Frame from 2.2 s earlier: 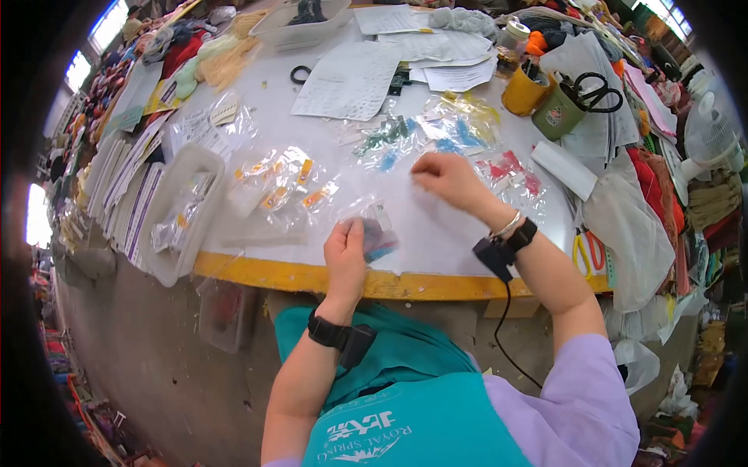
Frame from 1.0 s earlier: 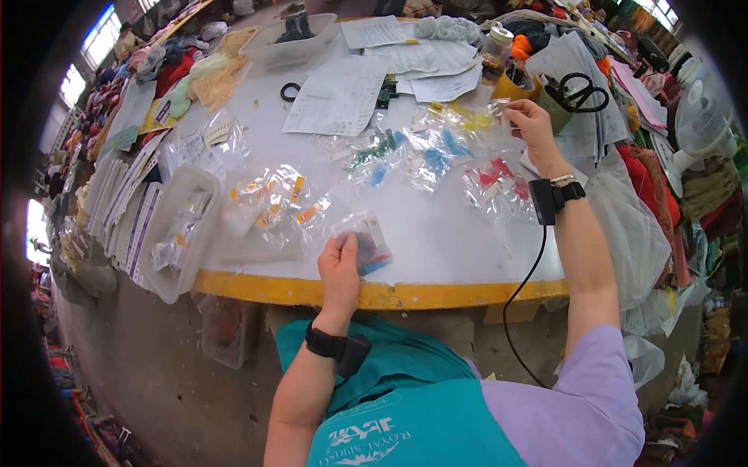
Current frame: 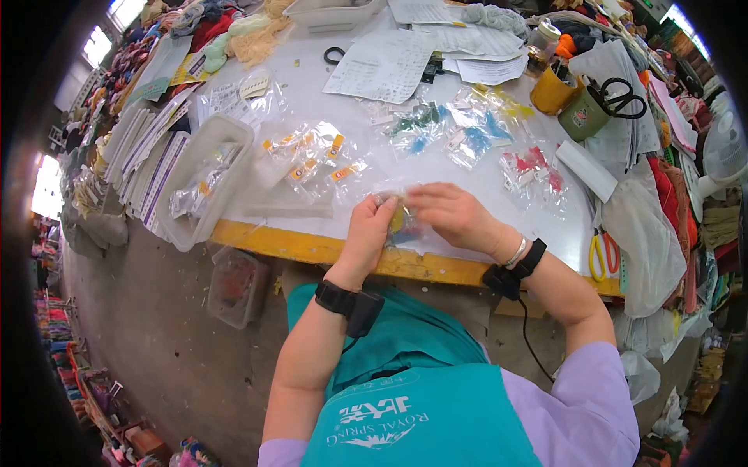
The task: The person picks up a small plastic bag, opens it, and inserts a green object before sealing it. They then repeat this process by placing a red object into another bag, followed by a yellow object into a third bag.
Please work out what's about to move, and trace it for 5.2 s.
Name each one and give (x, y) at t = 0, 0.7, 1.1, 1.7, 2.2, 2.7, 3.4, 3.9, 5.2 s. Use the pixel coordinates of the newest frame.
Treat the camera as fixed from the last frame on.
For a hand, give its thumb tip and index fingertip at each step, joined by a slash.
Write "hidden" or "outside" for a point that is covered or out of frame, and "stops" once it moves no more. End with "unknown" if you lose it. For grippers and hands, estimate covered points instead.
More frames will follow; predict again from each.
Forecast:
stack of small clear bags of colored beads: (401, 224) (403, 207) (412, 217) (407, 217) (397, 251) (401, 222) (401, 231) stops
left hand: (393, 198)/(401, 196) (394, 197)/(402, 188) (408, 214)/(411, 205) (392, 208)/(398, 208) (383, 224)/(392, 232) (390, 224)/(386, 191) (396, 231)/(392, 208) (385, 239)/(398, 220) (336, 202)/(349, 186)
right hand: (435, 216)/(421, 207) (414, 203)/(409, 188) (422, 213)/(423, 204) (423, 235)/(419, 225) (420, 242)/(418, 239) (413, 219)/(410, 216) (409, 227)/(404, 205) (418, 221)/(404, 212) (415, 233)/(408, 224)

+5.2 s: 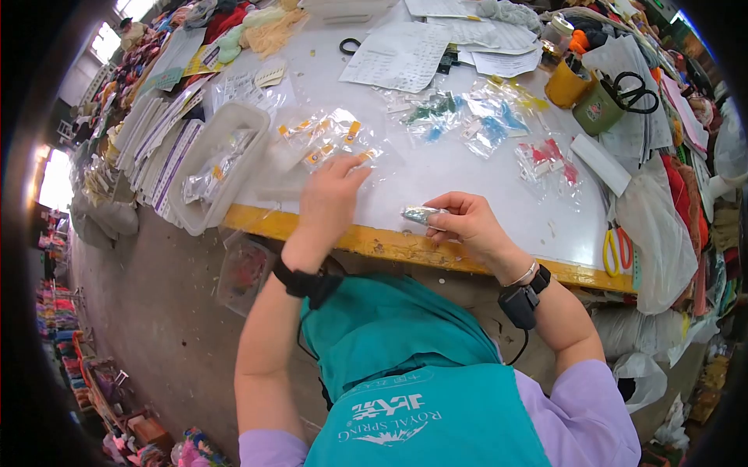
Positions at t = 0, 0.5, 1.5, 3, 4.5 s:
stack of small clear bags of colored beads: (421, 215) (433, 209) (450, 210) (437, 213) (428, 217)
clear zip bag with orange label: (363, 158) (374, 173) (426, 209) (421, 237) (416, 214)
left hand: (352, 185)/(366, 169) (377, 178)/(377, 174) (420, 210)/(420, 215) (409, 238)/(415, 235) (405, 201)/(403, 198)
right hand: (432, 217)/(425, 209) (444, 213)/(437, 205) (460, 216)/(456, 204) (447, 220)/(444, 212) (441, 225)/(439, 213)

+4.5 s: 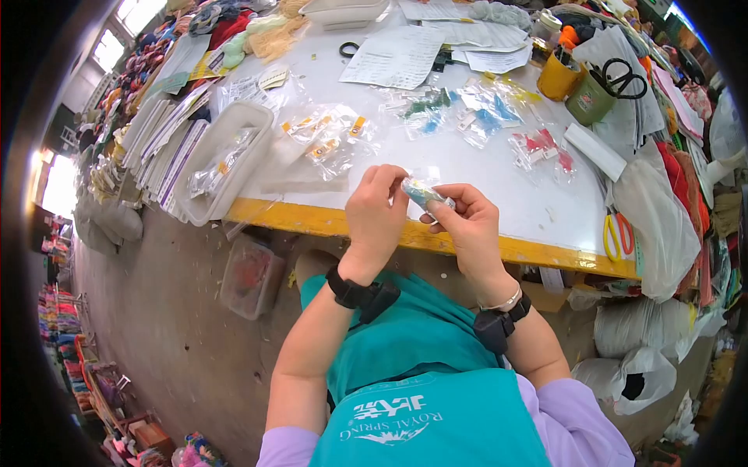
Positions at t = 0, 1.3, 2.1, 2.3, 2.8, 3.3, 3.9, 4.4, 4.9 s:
stack of small clear bags of colored beads: (424, 195) (441, 188) (434, 195) (436, 191) (429, 188) (435, 202) (436, 205) (428, 217) (430, 219)
clear zip bag with orange label: (411, 190) (429, 184) (431, 195) (432, 191) (439, 194) (435, 200) (434, 201) (428, 213) (429, 214)
left hand: (401, 182)/(399, 178) (437, 202)/(431, 196) (425, 193)/(426, 190) (428, 197)/(429, 194) (444, 220)/(445, 207) (425, 196)/(426, 190) (425, 201)/(423, 187) (422, 199)/(424, 193) (423, 201)/(423, 196)
right hand: (436, 202)/(434, 191) (450, 197)/(456, 191) (445, 206)/(444, 193) (447, 205)/(449, 194) (449, 200)/(456, 200) (455, 188)/(447, 192) (456, 184)/(442, 183) (441, 198)/(438, 194) (444, 202)/(441, 192)

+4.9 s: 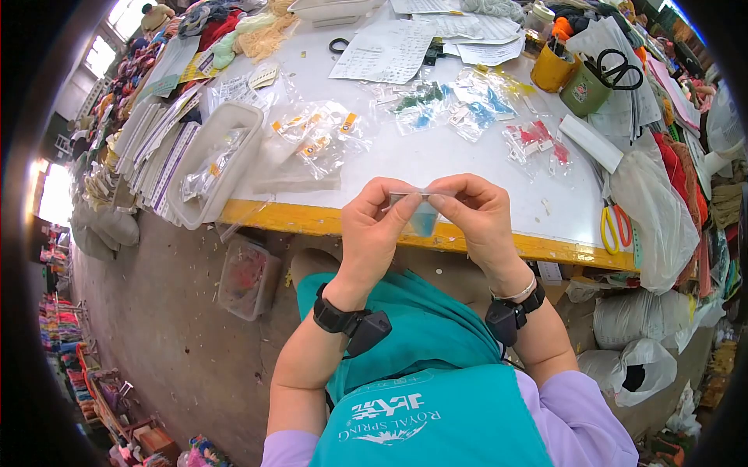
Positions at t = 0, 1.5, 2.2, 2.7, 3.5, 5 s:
stack of small clear bags of colored beads: (422, 216) (412, 225) (389, 238) (290, 198) hidden hidden
clear zip bag with orange label: (421, 211) (409, 218) (387, 234) (286, 193) hidden hidden
small clear bag of red beads: hidden hidden hidden (568, 146) (566, 152) (399, 150)
small clear bag of green beads: hidden hidden hidden (424, 96) (424, 96) (402, 95)
left hand: (414, 199)/(415, 193) (387, 194)/(399, 190) (374, 207)/(374, 205) (250, 166)/(258, 160) (361, 183)/(369, 173) (389, 164)/(395, 160)
right hand: (437, 198)/(433, 188) (432, 191)/(426, 187) (411, 212)/(418, 212) (454, 188)/(452, 185) (571, 176)/(572, 174) (411, 101)/(411, 90)

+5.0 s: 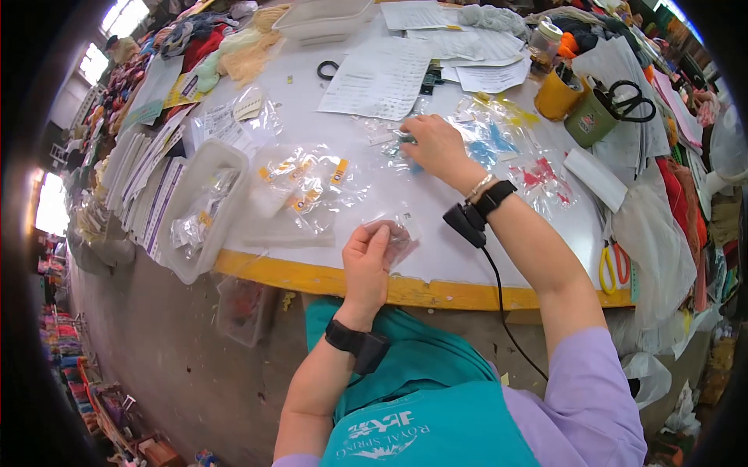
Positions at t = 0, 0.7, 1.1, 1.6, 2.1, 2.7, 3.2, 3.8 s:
small clear bag of red beads: (395, 237) (391, 244) (390, 250) (403, 237) (404, 236) (400, 244) (404, 249) (415, 242)
small clear bag of green beads: (397, 138) (421, 155) (403, 244) (404, 239) (405, 239) (404, 243) hidden hidden
small clear bag of blue beads: hidden hidden (474, 158) (475, 152) (489, 114) (481, 151) (407, 249) (417, 248)
left hand: (384, 230)/(391, 225) (376, 222)/(386, 217) (369, 226)/(385, 222) (384, 224)/(391, 218) (384, 226)/(391, 219) (384, 226)/(391, 221) (392, 233)/(398, 220) (391, 231)/(403, 224)
right hand: (407, 146)/(407, 132) (433, 159)/(439, 158) (412, 236)/(419, 236) (477, 145)/(480, 141) (512, 105)/(513, 115) (492, 139)/(497, 143) (406, 236)/(417, 247) (439, 216)/(437, 223)

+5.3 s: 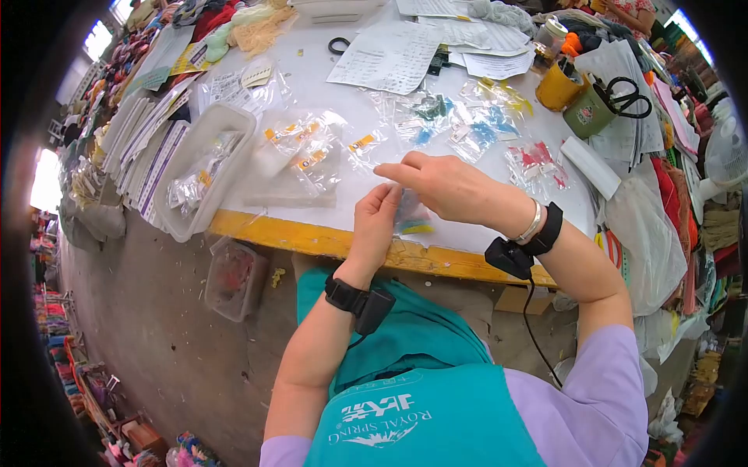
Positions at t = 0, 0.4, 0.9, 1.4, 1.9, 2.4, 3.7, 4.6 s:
small clear bag of red beads: (411, 211) (409, 211) (405, 201) (412, 203) (407, 193) (390, 202) (394, 219) (391, 238)
small clear bag of yellow beads: (413, 218) (409, 219) (406, 211) (413, 213) (407, 207) (392, 221) (390, 225) hidden
left hand: (397, 187)/(410, 184) (401, 187)/(414, 189) (396, 191)/(406, 189) (399, 197)/(409, 195) (380, 186)/(391, 176) (377, 183)/(362, 151) (399, 227)/(394, 200) (375, 226)/(383, 213)
right hand: (426, 190)/(386, 171) (418, 194)/(390, 157) (412, 194)/(409, 180) (421, 205)/(419, 189) (419, 205)/(412, 199) (415, 223)/(406, 214) (412, 210)/(409, 203) (411, 223)/(404, 219)

